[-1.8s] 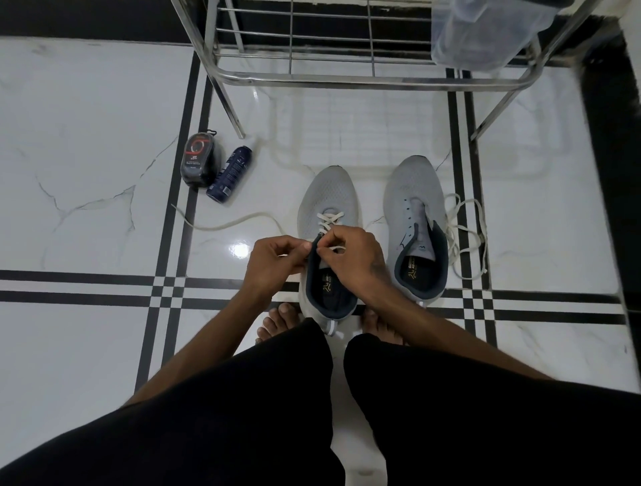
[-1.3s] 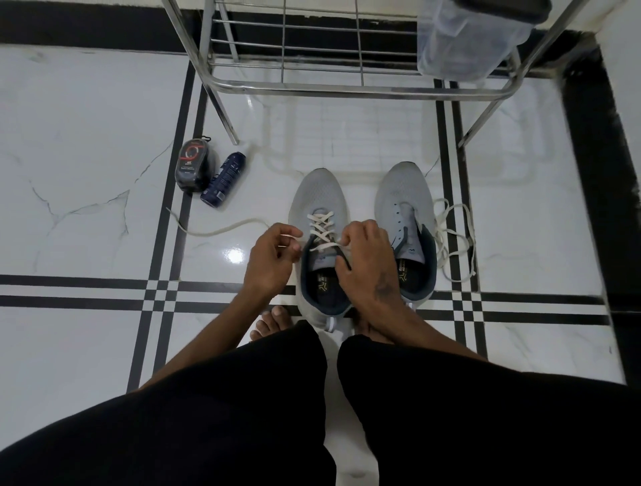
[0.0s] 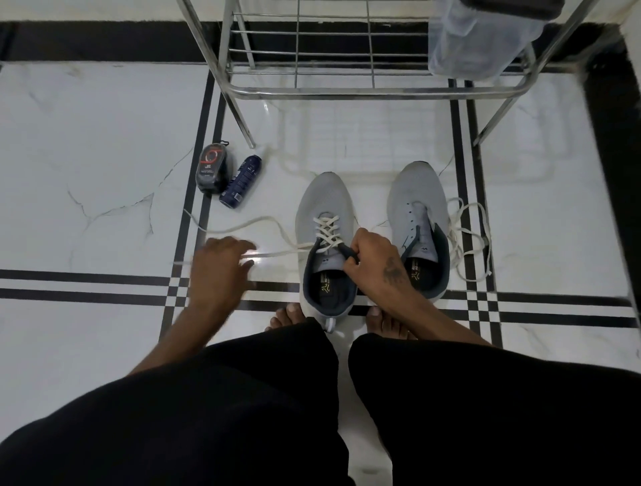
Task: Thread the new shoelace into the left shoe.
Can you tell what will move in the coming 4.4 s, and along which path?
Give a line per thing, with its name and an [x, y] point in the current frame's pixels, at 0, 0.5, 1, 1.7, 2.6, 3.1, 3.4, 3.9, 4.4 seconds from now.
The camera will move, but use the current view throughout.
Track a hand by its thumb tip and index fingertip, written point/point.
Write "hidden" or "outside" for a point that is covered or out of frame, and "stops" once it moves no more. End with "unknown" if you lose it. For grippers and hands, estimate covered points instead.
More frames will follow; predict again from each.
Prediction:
grey sneaker: [327, 248] [327, 246] [330, 243] [330, 246] [332, 244] [332, 244] [333, 243] [337, 244] [339, 242]
white shoelace: [319, 238] [323, 235] [327, 231] [294, 211] [317, 235] [329, 229] [332, 227] [337, 227] [339, 225]
left hand: [250, 267]/[250, 253] [298, 254]/[300, 240] [304, 238]/[305, 230] [282, 183]/[292, 188] [289, 218]/[296, 223] [334, 241]/[330, 219] [336, 249]/[333, 248] [338, 263]/[335, 261] [339, 249]/[337, 254]
right hand: [352, 255]/[357, 254] [352, 256]/[358, 254] [352, 254]/[358, 251] [306, 246]/[300, 253] [327, 232]/[323, 239] [334, 218]/[337, 229] [352, 256]/[353, 251] [367, 259]/[358, 251] [368, 260]/[356, 251]

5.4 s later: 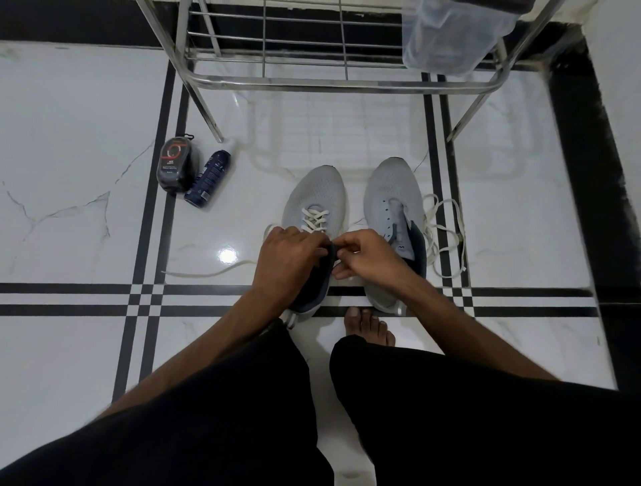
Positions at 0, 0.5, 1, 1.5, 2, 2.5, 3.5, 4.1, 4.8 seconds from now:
white shoelace: [314, 221] [310, 231] [307, 231] [307, 230] [314, 229] [312, 226] [325, 206] [328, 194] [318, 196]
left hand: [319, 249]/[319, 243] [287, 263]/[271, 235] [285, 262]/[244, 207] [282, 261]/[277, 250] [266, 213]/[256, 224] [273, 200]/[267, 200] [338, 62]/[333, 40] [329, 29]/[325, 24] [318, 56]/[316, 59]
right hand: [343, 252]/[329, 251] [423, 209]/[425, 215] [373, 224]/[375, 232] [352, 238]/[354, 244] [333, 197]/[330, 212] [352, 169]/[346, 182] [347, 36]/[340, 16] [338, 35]/outside [315, 153]/[302, 134]

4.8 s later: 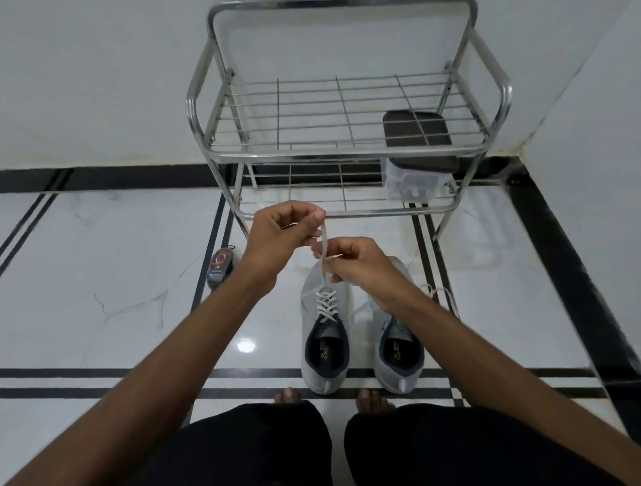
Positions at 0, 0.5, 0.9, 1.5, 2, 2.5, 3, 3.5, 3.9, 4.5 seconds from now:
grey sneaker: [327, 326] [327, 326] [327, 326] [327, 326] [327, 326] [337, 318] [332, 321] [320, 328] stops
white shoelace: [325, 293] [327, 302] [332, 310] [323, 306] [326, 302] [338, 309] [332, 309] [321, 317] [319, 312] [324, 306]
left hand: [322, 216]/[321, 215] [317, 298]/[321, 309] [330, 301]/[336, 302] [311, 299]/[319, 289] [304, 292]/[308, 295] [233, 332]/[222, 322] [313, 321]/[316, 323] [293, 327]/[291, 333] [304, 294]/[316, 299] [330, 315]/[314, 302]
right hand: [323, 264]/[314, 252] [341, 273]/[337, 272] [320, 287]/[315, 300] [336, 305]/[329, 297] [343, 286]/[339, 274] [389, 309]/[382, 279] [339, 328]/[342, 316] [340, 326]/[350, 331] [324, 296]/[319, 299] [324, 300]/[319, 300]

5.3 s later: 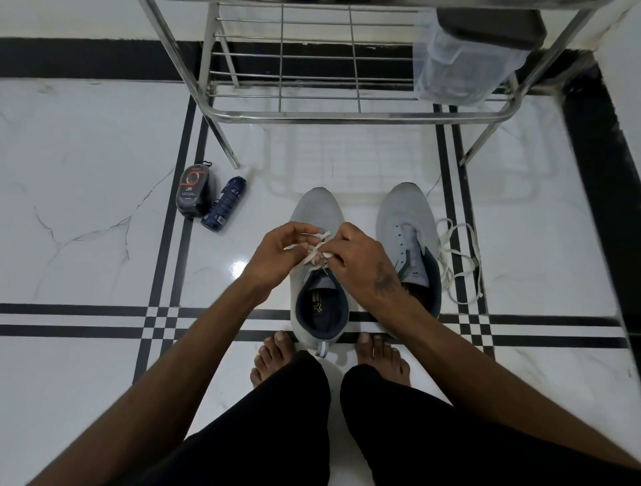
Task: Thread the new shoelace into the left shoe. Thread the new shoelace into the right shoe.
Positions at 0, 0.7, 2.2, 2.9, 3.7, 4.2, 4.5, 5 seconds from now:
grey sneaker: [319, 269] [316, 264] [266, 248] stops
grey sneaker: [409, 259] [409, 259] [408, 261] [384, 260] [384, 261] [384, 261] [376, 260] [375, 260]
white shoelace: [317, 251] [315, 253] [269, 240] stops
white shoelace: [460, 260] [460, 260] [460, 260] [467, 255] [507, 263] [515, 250] [473, 260] [476, 253]
left hand: [304, 249]/[317, 234] [275, 251]/[280, 245] [396, 288]/[386, 245] [386, 259]/[390, 243] [432, 250]/[440, 253] [409, 227]/[403, 238] [372, 241]/[380, 238] [379, 244]/[381, 229]
right hand: [326, 253]/[321, 251] [353, 269]/[354, 269] [417, 276]/[422, 248] [445, 271]/[439, 262] [453, 263]/[447, 248] [429, 249]/[425, 240] [435, 241]/[428, 242] [403, 235]/[398, 232]

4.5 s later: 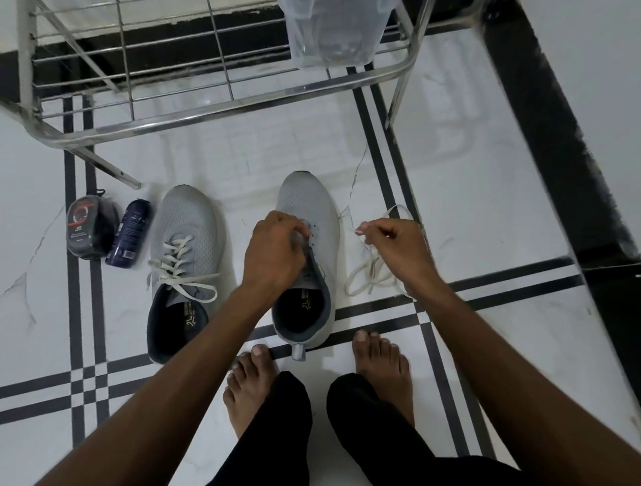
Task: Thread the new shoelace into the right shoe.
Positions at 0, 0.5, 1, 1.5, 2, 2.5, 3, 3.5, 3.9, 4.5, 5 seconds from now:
grey sneaker: [304, 263] [305, 262] [307, 262] [309, 266] [312, 280] [311, 283] [309, 287] [313, 295] [317, 295] stops
white shoelace: [379, 259] [389, 246] [388, 244] [395, 238] [399, 245] [398, 246] [373, 253] [358, 252] [352, 257] [334, 259] [329, 263]
left hand: [298, 240]/[306, 235] [307, 241]/[308, 224] [316, 247]/[310, 227] [321, 254]/[315, 231] [307, 243]/[313, 241] [309, 246]/[308, 240] [208, 226]/[215, 227] [304, 258]/[303, 251] [290, 264]/[286, 256] [213, 256]/[200, 244] [288, 261]/[291, 254]
right hand: [365, 226]/[357, 228] [333, 224]/[327, 222] [336, 224]/[328, 228] [335, 229]/[328, 226] [332, 241]/[320, 240] [314, 255]/[319, 241] [312, 264]/[321, 243] [306, 276]/[316, 241] [310, 274]/[323, 244] [312, 272]/[326, 246] [342, 272]/[337, 252]

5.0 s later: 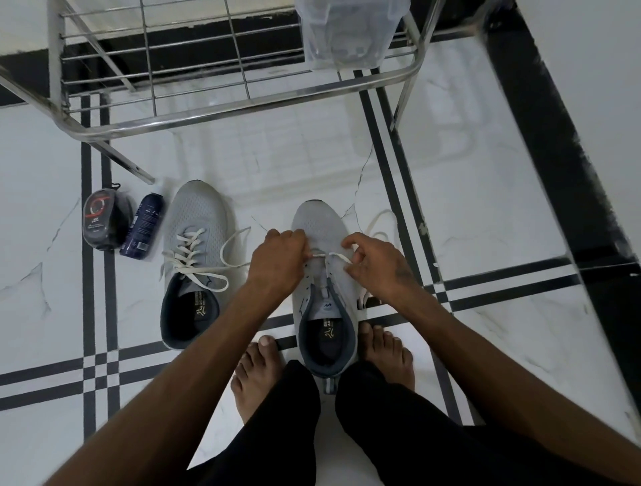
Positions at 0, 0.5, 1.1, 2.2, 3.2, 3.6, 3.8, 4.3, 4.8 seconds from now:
grey sneaker: [324, 291] [318, 289] [317, 289] [316, 276] [319, 283] stops
white shoelace: [338, 255] [335, 253] [334, 254] [369, 227] [378, 238] [373, 237] [373, 237] [378, 236] [369, 219]
left hand: [296, 254]/[299, 248] [268, 237]/[274, 241] [301, 253]/[305, 238] [294, 229]/[294, 235] [260, 228]/[262, 234] [273, 267]/[270, 259] [266, 245]/[261, 250] [301, 230]/[301, 234] [231, 215]/[231, 222]
right hand: [347, 266]/[343, 247] [330, 277]/[341, 247] [328, 278]/[342, 247] [463, 202]/[468, 198] [316, 265]/[331, 237] [350, 255]/[348, 252] [355, 249]/[350, 249] [310, 263]/[309, 227] [350, 214]/[343, 226]

